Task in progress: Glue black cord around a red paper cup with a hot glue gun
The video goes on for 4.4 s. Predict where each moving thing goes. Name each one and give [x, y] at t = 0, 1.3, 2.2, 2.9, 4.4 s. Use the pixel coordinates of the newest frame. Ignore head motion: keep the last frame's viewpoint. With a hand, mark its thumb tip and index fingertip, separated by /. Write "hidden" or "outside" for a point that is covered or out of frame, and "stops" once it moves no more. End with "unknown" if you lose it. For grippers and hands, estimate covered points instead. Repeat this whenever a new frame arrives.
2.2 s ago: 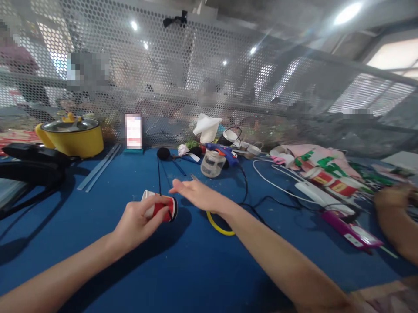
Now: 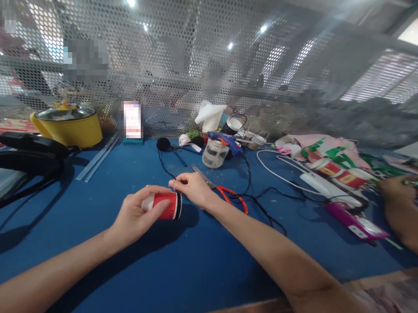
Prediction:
red paper cup: [165, 205] [153, 190] [161, 201] [158, 202] [159, 181]
black cord: [176, 190] [177, 161] [174, 195] [171, 196] [163, 172]
blue hot glue gun: [227, 142] [227, 142] [227, 142] [227, 142] [216, 148]
left hand: [167, 200]/[170, 195] [156, 183]/[156, 179] [165, 194]/[168, 183] [164, 195]/[170, 186] [161, 175]/[164, 176]
right hand: [169, 181]/[175, 190] [178, 164]/[177, 175] [176, 201]/[178, 207] [170, 208]/[176, 211] [208, 158]/[204, 160]

